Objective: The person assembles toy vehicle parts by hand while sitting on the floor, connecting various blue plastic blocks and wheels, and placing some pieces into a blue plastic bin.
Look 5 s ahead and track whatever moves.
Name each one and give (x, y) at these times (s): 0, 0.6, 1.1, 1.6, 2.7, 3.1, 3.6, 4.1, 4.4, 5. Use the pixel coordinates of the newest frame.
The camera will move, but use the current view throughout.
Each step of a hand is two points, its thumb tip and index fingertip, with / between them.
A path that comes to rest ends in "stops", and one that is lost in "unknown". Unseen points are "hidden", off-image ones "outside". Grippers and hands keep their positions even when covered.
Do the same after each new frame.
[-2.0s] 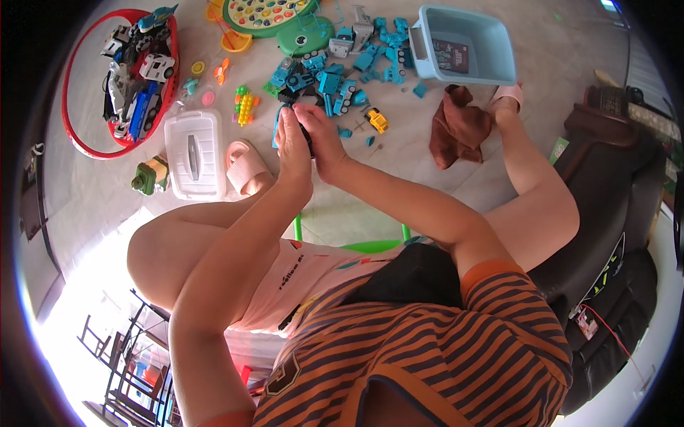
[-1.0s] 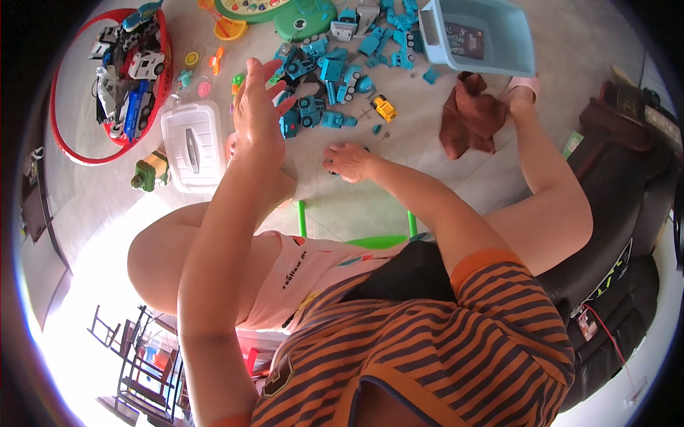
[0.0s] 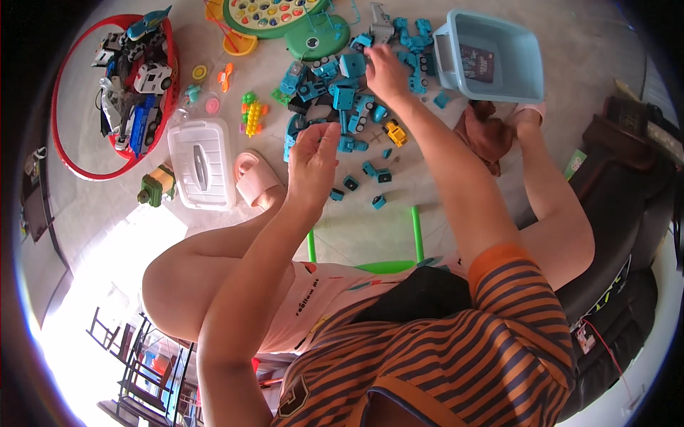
small teal truck cab: (362, 44) (375, 50) (377, 51) (376, 47) (327, 108) (335, 107) (329, 111) (377, 75) (376, 79) (377, 83)
left hand: (333, 125)/(338, 129) (361, 152)/(357, 151) (373, 168)/(364, 160) (376, 170)/(367, 162) (342, 120)/(320, 100) (310, 108)/(344, 113) (294, 113)/(329, 116) (276, 161)/(294, 164) (290, 179)/(298, 179) (342, 237)/(336, 219)
right hand: (368, 68)/(364, 55) (377, 57)/(384, 46) (386, 51)/(379, 60) (380, 53)/(381, 59) (336, 129)/(346, 100) (332, 132)/(339, 90) (322, 140)/(329, 91) (386, 71)/(373, 85) (382, 75)/(373, 87) (312, 139)/(307, 124)

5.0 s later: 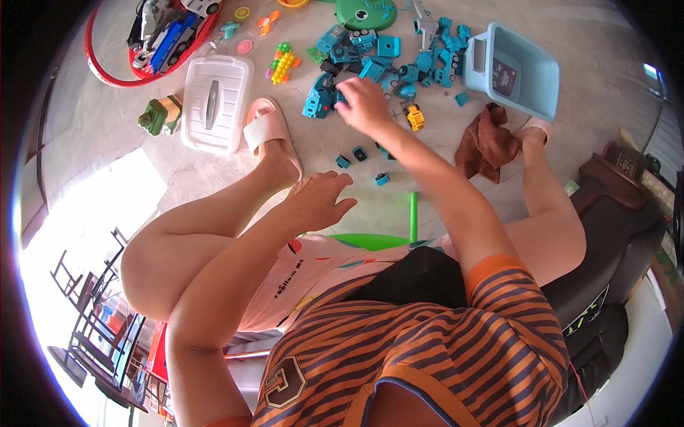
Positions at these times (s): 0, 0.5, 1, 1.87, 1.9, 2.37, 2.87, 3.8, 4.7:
large teal toy boat section with red buttons: (320, 98) (319, 98) (333, 108) (335, 93) (334, 92) (320, 81) (317, 73) (377, 71) (392, 75)
oblong teal toy vehicle section: (377, 118) (377, 118) (377, 118) (377, 118) (377, 118) (377, 118) (375, 99) (438, 115) (471, 90)
brown cloth: (486, 144) (486, 144) (486, 144) (482, 145) (482, 144) (483, 183) stops
left hand: (351, 203)/(347, 185) (305, 147)/(296, 121) (339, 78)/(338, 77) (331, 71)/(329, 76) (330, 71)/(329, 76) (309, 59)/(315, 63) (299, 51)/(313, 52) (364, 56)/(382, 59) (354, 42)/(384, 54)
right hand: (338, 105)/(339, 89) (315, 113)/(310, 83) (422, 66)/(417, 58) (479, 146)/(490, 138) (480, 145)/(489, 138) (420, 112)/(425, 101) (376, 118)/(384, 101) (433, 136)/(456, 101) (502, 86)/(476, 93)

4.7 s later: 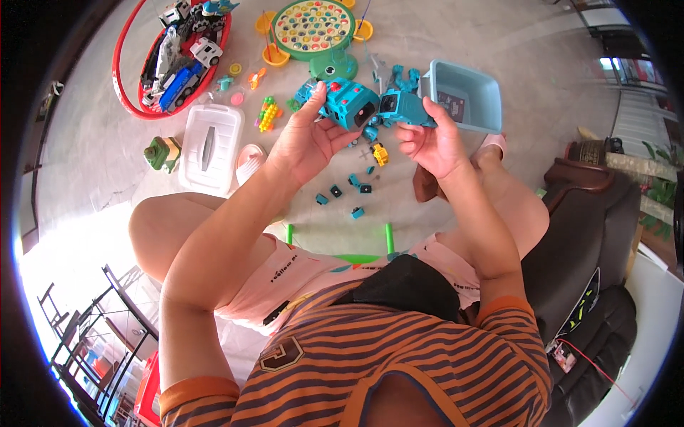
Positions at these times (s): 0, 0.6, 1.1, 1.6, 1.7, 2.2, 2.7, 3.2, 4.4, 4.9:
large teal toy boat section with red buttons: (344, 102) (335, 101) (344, 103) (363, 123) (364, 124) (359, 123) (360, 125) (350, 119) (311, 103) (307, 112)
oblong teal toy vehicle section: (405, 109) (405, 108) (419, 110) (417, 107) (416, 108) (407, 115) (410, 110) (404, 111) (385, 165) (384, 180)
left hand: (319, 85)/(340, 94) (336, 96)/(341, 94) (345, 113)/(342, 94) (360, 141)/(361, 107) (360, 144)/(363, 109) (355, 125)/(362, 104) (363, 134)/(363, 115) (334, 106)/(361, 105) (319, 90)/(313, 91) (313, 95)/(308, 97)
right hand: (427, 99)/(409, 110) (426, 98)/(396, 101) (427, 124)/(419, 92) (440, 109)/(421, 86) (438, 108)/(419, 86) (427, 114)/(411, 86) (412, 128)/(412, 92) (411, 130)/(407, 98) (380, 174)/(381, 165) (377, 186)/(379, 178)

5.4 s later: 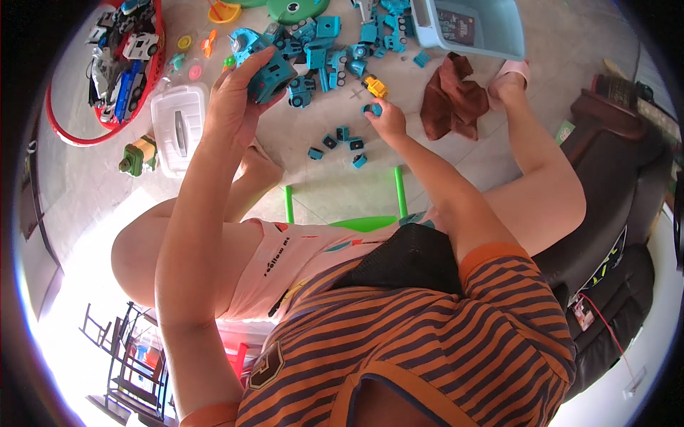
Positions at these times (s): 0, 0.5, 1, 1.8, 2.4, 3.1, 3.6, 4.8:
oblong teal toy vehicle section: (376, 110) (374, 105) (362, 76) (389, 109) (378, 110) (465, 51) (470, 53) hidden
tiny teal toy part: (366, 109) (358, 95) (322, 65) hidden hidden hidden hidden hidden
left hand: (266, 52)/(265, 55) (264, 55)/(265, 56) (267, 49)/(276, 52) (267, 47)/(272, 49) (264, 55)/(267, 58) (261, 61)/(267, 64) (267, 63)/(272, 67) (258, 72)/(276, 68)
right hand: (365, 115)/(372, 105) (363, 91)/(364, 89) (350, 54)/(339, 46) (365, 103)/(363, 100) (366, 112)/(371, 107) (467, 26)/(459, 23) (477, 34)/(471, 34) (332, 26)/(327, 31)

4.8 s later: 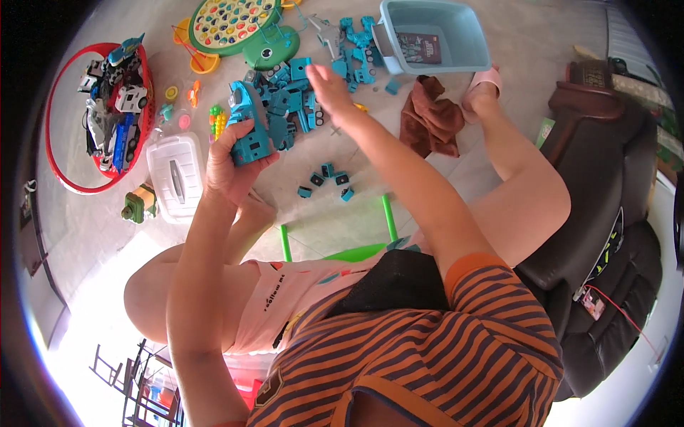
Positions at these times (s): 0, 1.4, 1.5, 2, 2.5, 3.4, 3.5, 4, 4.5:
teal toy crane truck: (363, 59) (339, 51) (339, 50) (410, 15) (410, 37) hidden hidden hidden hidden
small flat teal toy panel: (392, 86) (392, 86) (392, 86) (392, 86) (392, 86) (390, 89) (388, 92) (389, 101) (387, 113)
left hand: (240, 123)/(257, 117) (236, 108)/(251, 107) (236, 109)/(250, 107) (236, 113)/(248, 108) (240, 124)/(254, 120) (251, 120)/(262, 119) stops
right hand: (304, 68)/(302, 72) (379, 47)/(339, 52) (367, 53)/(339, 51) (436, 16)/(404, 17) (412, 33)/(411, 35) (390, 99)/(393, 82) (387, 106)/(388, 90) (389, 105)/(393, 98) (385, 119)/(392, 109)

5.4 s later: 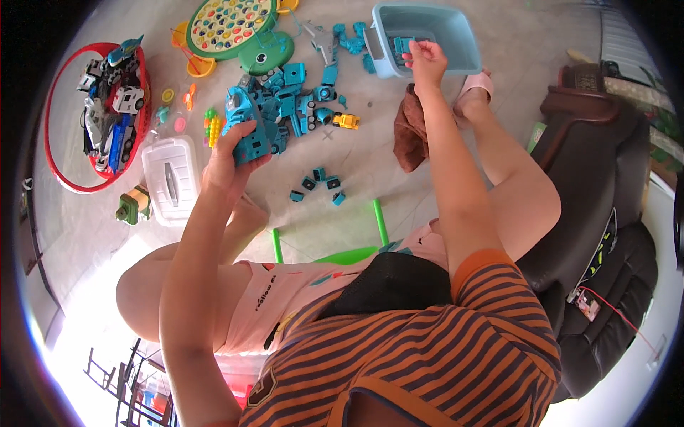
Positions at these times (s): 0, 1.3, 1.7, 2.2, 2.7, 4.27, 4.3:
small flat teal toy panel: (403, 46) (415, 49) (411, 50) (397, 52) (336, 164) stops
right hand: (413, 43)/(413, 47) (411, 58)/(408, 55) (407, 59)/(403, 56) (397, 59)/(393, 59) (342, 166)/(339, 166) (337, 146)/(336, 140) (333, 143)/(333, 137)

